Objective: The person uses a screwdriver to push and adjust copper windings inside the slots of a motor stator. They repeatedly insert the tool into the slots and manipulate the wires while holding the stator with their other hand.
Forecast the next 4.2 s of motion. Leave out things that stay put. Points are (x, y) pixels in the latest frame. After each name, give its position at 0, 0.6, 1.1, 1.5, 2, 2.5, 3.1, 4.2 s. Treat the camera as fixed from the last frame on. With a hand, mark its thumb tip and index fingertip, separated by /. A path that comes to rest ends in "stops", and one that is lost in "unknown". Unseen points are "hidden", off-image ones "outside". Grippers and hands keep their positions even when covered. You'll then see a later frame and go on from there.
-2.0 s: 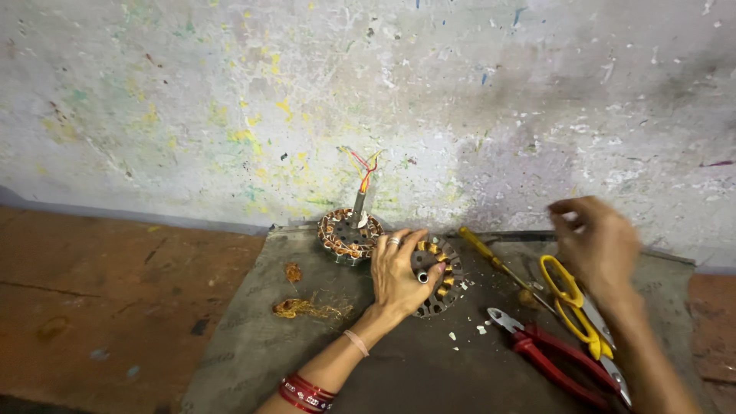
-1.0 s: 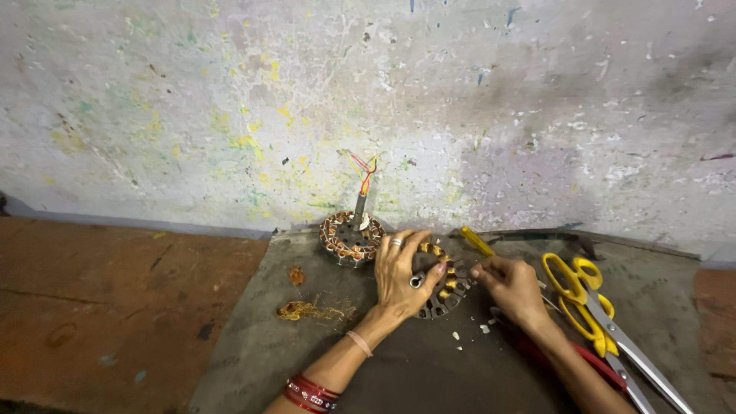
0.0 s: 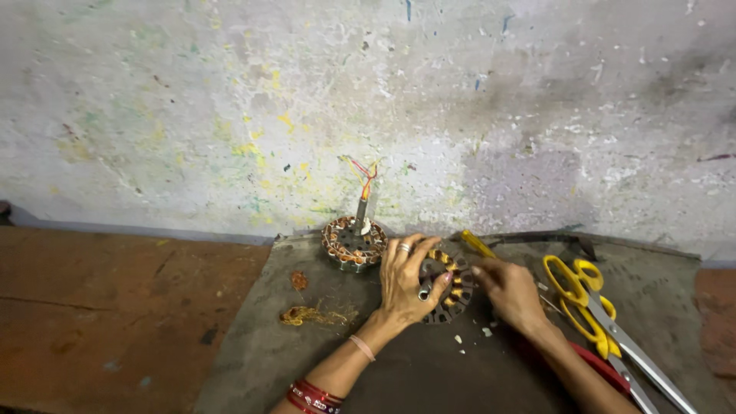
right hand: (478, 271)/(478, 263) (507, 246)/(499, 259) (485, 284)/(479, 267) (477, 284)/(481, 272) (480, 287)/(481, 275) (481, 289)/(479, 280) (488, 259)/(494, 255) (479, 272)/(483, 264)

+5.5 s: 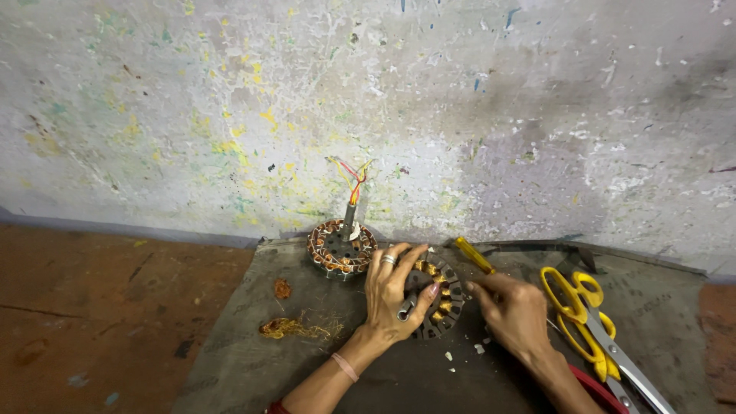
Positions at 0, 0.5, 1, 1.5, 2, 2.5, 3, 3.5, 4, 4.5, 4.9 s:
left hand: (434, 285)/(421, 248) (446, 301)/(436, 257) (439, 285)/(420, 247) (440, 282)/(420, 245) (441, 289)/(430, 250) (443, 288)/(431, 249) (442, 286)/(425, 247) (442, 284)/(421, 246) (442, 286)/(423, 248) (445, 290)/(428, 251) (446, 294)/(434, 252)
right hand: (475, 288)/(474, 282) (474, 283)/(480, 274) (478, 279)/(469, 271) (471, 298)/(476, 301) (474, 288)/(473, 281) (489, 273)/(476, 287) (488, 276)/(486, 298) (489, 277)/(489, 265) (488, 270)/(482, 270) (476, 296)/(480, 285) (474, 289)/(476, 282)

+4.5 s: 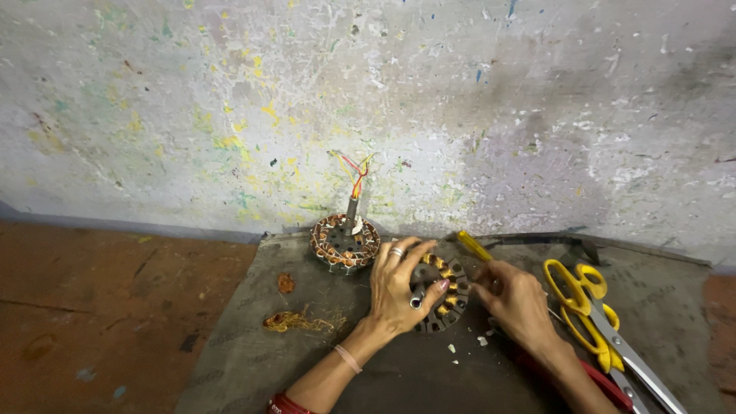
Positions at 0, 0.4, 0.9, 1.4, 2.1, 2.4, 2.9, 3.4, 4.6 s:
left hand: (446, 283)/(429, 245) (448, 287)/(435, 246) (454, 297)/(445, 252) (442, 283)/(430, 244) (443, 281)/(427, 242) (444, 281)/(428, 242) (447, 286)/(437, 247) (443, 284)/(432, 245) (443, 282)/(428, 243)
right hand: (478, 289)/(482, 279) (476, 283)/(478, 275) (479, 287)/(477, 278) (478, 276)/(483, 271) (465, 286)/(481, 306) (473, 283)/(481, 286) (482, 275)/(485, 268) (491, 270)/(480, 262) (480, 284)/(473, 296)

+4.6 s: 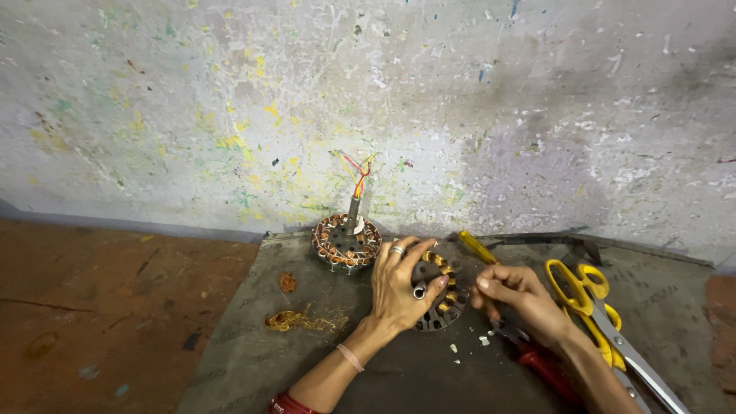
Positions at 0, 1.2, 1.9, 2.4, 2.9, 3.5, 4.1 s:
right hand: (482, 282)/(476, 293) (489, 270)/(486, 270) (489, 268)/(500, 287) (478, 298)/(477, 290) (484, 296)/(487, 301) (488, 278)/(495, 270) (508, 256)/(497, 265)

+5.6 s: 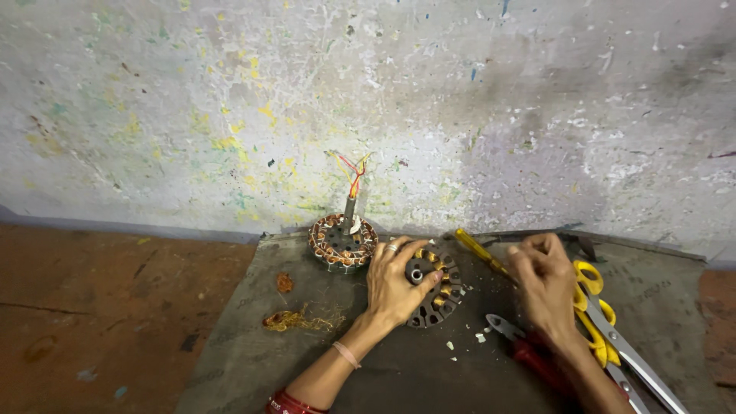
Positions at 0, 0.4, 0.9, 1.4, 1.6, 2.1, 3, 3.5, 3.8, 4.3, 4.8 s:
left hand: (438, 277)/(423, 244) (436, 277)/(421, 245) (447, 281)/(410, 233) (432, 279)/(415, 241) (439, 277)/(417, 238) (447, 291)/(426, 242) (443, 288)/(424, 242) (444, 286)/(423, 241) (441, 284)/(420, 240) (443, 280)/(419, 238) (446, 288)/(426, 242)
right hand: (516, 252)/(513, 256) (480, 277)/(483, 252) (469, 291)/(472, 289) (483, 260)/(476, 278) (473, 285)/(479, 283) (476, 293)/(472, 288) (476, 287)/(476, 295) (477, 301)/(474, 295) (479, 300)/(474, 299) (484, 284)/(482, 296) (480, 284)/(481, 270)

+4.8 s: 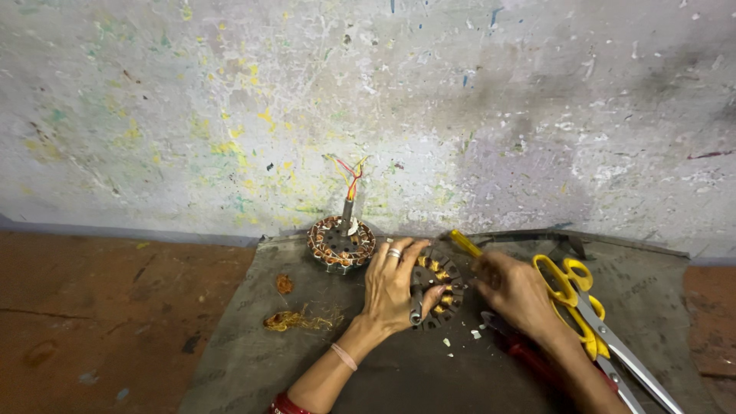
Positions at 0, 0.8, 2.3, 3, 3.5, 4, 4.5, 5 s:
right hand: (476, 284)/(477, 270) (470, 276)/(459, 286) (472, 268)/(456, 258) (475, 281)/(472, 279) (472, 295)/(468, 292) (467, 289)/(468, 298) (467, 304)/(470, 305) (473, 307)/(473, 312)

